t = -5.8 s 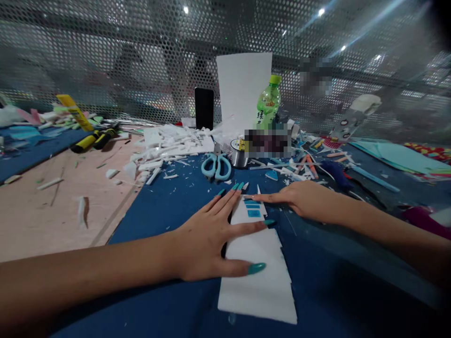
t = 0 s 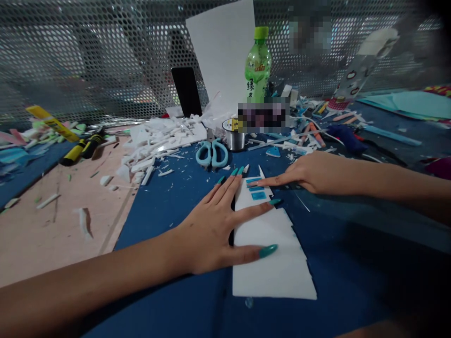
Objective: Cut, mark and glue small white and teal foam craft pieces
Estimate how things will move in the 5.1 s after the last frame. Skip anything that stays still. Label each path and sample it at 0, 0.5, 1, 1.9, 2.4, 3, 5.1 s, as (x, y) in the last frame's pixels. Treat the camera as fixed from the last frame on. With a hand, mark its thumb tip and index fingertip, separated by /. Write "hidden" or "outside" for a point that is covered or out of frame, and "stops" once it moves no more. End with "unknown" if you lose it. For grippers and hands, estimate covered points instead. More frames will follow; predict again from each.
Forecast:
slim green craft knife: (266, 185) (267, 185) (274, 184) (285, 182) (279, 184) (272, 186) (268, 186)

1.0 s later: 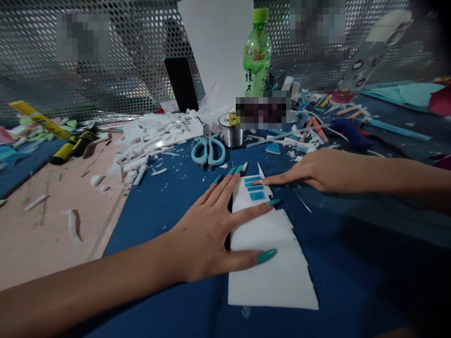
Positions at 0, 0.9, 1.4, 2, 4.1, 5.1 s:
slim green craft knife: (274, 183) (285, 182) (279, 183) (272, 186) (267, 185) (273, 184)

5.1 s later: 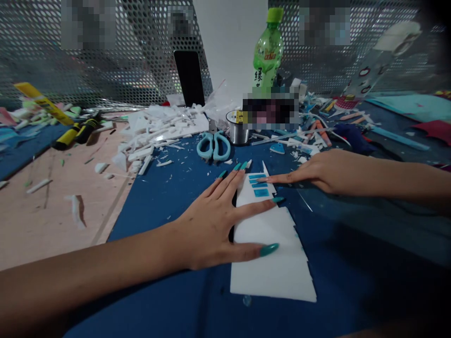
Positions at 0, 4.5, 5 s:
slim green craft knife: (276, 182) (278, 186) (289, 184)

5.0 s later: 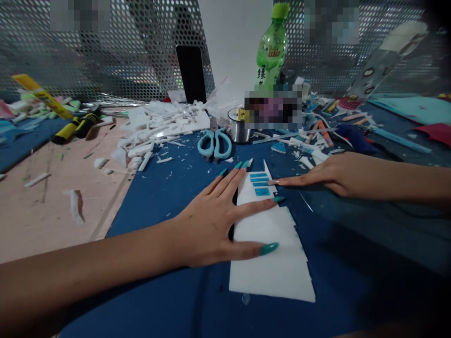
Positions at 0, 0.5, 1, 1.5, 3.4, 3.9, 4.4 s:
slim green craft knife: (290, 183) (302, 181) (277, 188) (277, 188) hidden (295, 187) (282, 185)

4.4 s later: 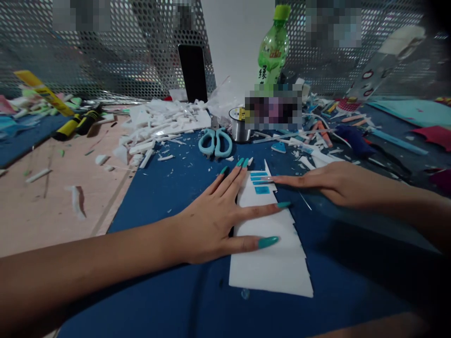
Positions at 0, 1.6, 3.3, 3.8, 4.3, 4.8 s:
slim green craft knife: (281, 184) (281, 194) (276, 193) (284, 193) (291, 193) (304, 169)
right hand: (312, 182)/(276, 177) (303, 193)/(272, 188) (305, 191)/(278, 188) unknown

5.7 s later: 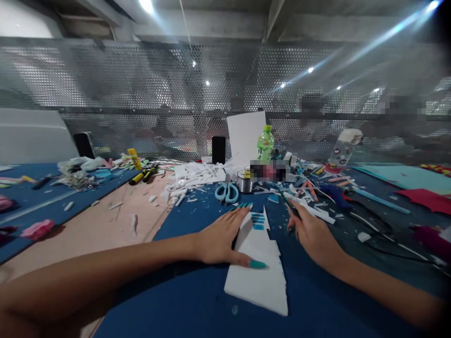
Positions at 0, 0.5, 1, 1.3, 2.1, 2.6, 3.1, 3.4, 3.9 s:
white foam sheet with teal strips: (256, 255) (247, 247) (250, 240) (249, 237) (247, 237) (246, 238) (246, 238) hidden hidden
slim green craft knife: (292, 209) (289, 202) (292, 200) (272, 232) (268, 233) (264, 230) (263, 228) (264, 228) (268, 231)
left hand: (254, 273)/(250, 207) (248, 251)/(252, 192) (256, 280)/(247, 219) (260, 275)/(246, 221) (257, 269)/(245, 222) stops
right hand: (295, 217)/(287, 202) (285, 206)/(278, 210) (293, 213)/(287, 206) (284, 241)/(264, 220) (280, 243)/(260, 222) (275, 237)/(256, 220) (273, 235)/(255, 221) (273, 234)/(252, 222) (275, 236)/(255, 225)

